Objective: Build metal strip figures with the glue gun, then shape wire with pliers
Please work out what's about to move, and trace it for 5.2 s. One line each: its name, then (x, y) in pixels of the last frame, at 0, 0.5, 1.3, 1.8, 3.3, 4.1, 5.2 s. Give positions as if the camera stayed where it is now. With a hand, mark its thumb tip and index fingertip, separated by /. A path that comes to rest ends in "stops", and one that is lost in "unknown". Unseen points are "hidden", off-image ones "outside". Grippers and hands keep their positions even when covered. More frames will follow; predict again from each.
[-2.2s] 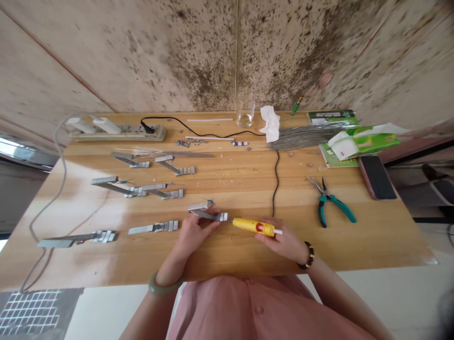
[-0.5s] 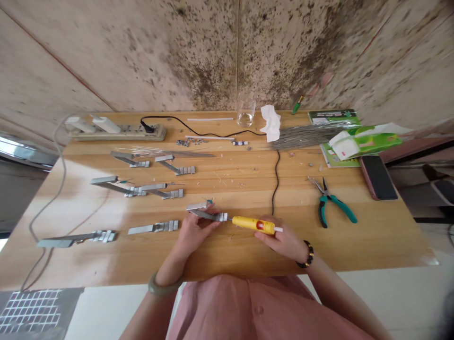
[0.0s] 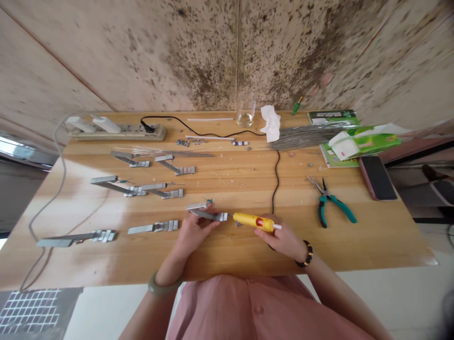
yellow hot glue gun: (255, 222) (256, 225) (256, 225) (255, 224) (271, 208) stops
folded metal strip figure: (206, 212) (207, 212) (207, 213) (207, 213) (211, 211) (219, 213) (220, 214)
small gray metal piece: (238, 224) (238, 224) (238, 224) (238, 224) (238, 224) (236, 216) (233, 216)
right hand: (256, 229)/(257, 227) (256, 232)/(256, 232) (256, 232)/(256, 229) (256, 230)/(256, 229) (287, 217)/(280, 197) (238, 223)/(235, 224) (233, 221)/(232, 222)

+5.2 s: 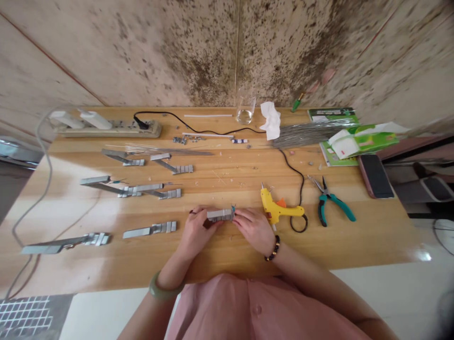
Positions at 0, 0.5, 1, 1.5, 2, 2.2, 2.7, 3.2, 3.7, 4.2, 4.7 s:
left hand: (220, 220)/(220, 213) (220, 220)/(219, 213) (220, 219)/(220, 213) (220, 220)/(220, 213) (220, 220)/(219, 214) (219, 219)/(217, 214) (219, 220)/(218, 210) (219, 219)/(218, 210) (218, 221)/(216, 210) (213, 245)/(217, 240) (233, 260)/(237, 254)
right hand: (234, 221)/(232, 222) (239, 221)/(236, 221) (235, 226)/(231, 218) (234, 227)/(231, 220) (235, 225)/(231, 218) (238, 222)/(233, 222) (235, 227)/(241, 234) (231, 232)/(239, 235) (230, 235)/(237, 235) (223, 278)/(234, 270) (219, 291)/(228, 280)

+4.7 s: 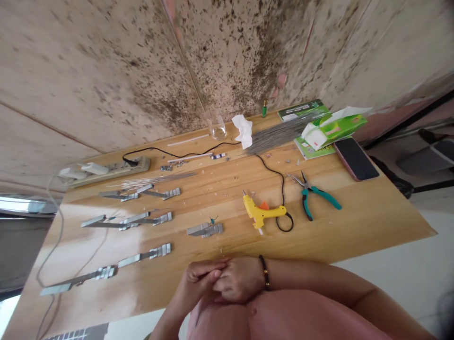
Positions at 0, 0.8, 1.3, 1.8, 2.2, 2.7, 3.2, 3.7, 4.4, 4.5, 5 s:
left hand: (220, 272)/(225, 266) (221, 252)/(222, 252) (216, 255)/(220, 255) (197, 254)/(200, 253) (203, 261)/(209, 259) (210, 255)/(214, 253) (187, 268)/(193, 263) (191, 264)/(197, 260) (189, 265)/(195, 260) (189, 263)/(194, 258) (220, 255)/(221, 256)
right hand: (214, 306)/(224, 293) (214, 303)/(231, 285) (213, 302)/(229, 284) (213, 300)/(231, 281) (214, 297)/(231, 281) (214, 295)/(230, 280) (214, 291)/(231, 281) (216, 284)/(230, 278) (217, 283)/(230, 278) (217, 282)/(230, 277) (216, 302)/(231, 293)

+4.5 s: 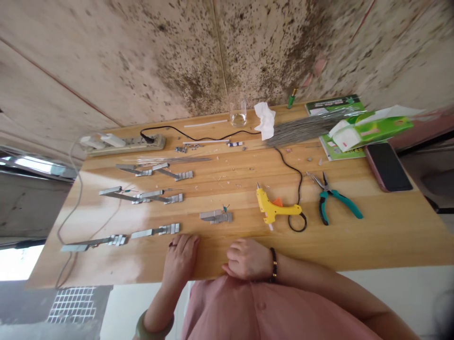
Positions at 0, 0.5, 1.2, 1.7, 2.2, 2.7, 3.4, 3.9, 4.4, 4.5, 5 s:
folded metal strip figure: (216, 216) (216, 216) (216, 216) (216, 216) (216, 216) (215, 216) (216, 220) (216, 226) stops
left hand: (195, 245)/(201, 241) (227, 243)/(228, 244) (228, 241)/(228, 249) (188, 281)/(189, 285) (168, 297)/(164, 304) (213, 225)/(208, 230) (215, 228)/(214, 225) (216, 236)/(215, 234) (215, 236)/(216, 229) (215, 236)/(216, 225) (216, 236)/(217, 231)
right hand: (221, 268)/(235, 266) (220, 286)/(234, 280) (220, 283)/(235, 278) (222, 279)/(235, 274) (221, 265)/(235, 264) stops

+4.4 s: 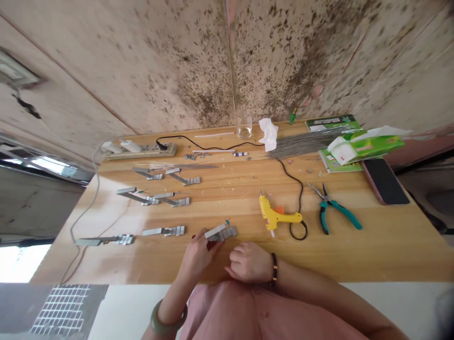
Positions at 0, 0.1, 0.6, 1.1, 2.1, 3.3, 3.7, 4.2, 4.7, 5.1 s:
folded metal strip figure: (220, 231) (220, 232) (220, 233) (216, 238) (212, 244) (203, 248) (194, 251) (177, 249) (157, 250) (137, 252)
left hand: (218, 240)/(220, 234) (218, 240)/(220, 229) (219, 240)/(221, 235) (217, 242)/(218, 237) (214, 248)/(213, 241) (207, 252)/(206, 246) (201, 253)/(198, 246) (192, 251)/(193, 246) (181, 249)/(181, 246) (173, 247)/(172, 244)
right hand: (225, 269)/(236, 268) (225, 269)/(235, 268) (225, 269)/(236, 268) (226, 269)/(237, 268) (225, 268)/(236, 269) (226, 268)/(237, 269) (227, 260)/(237, 263) stops

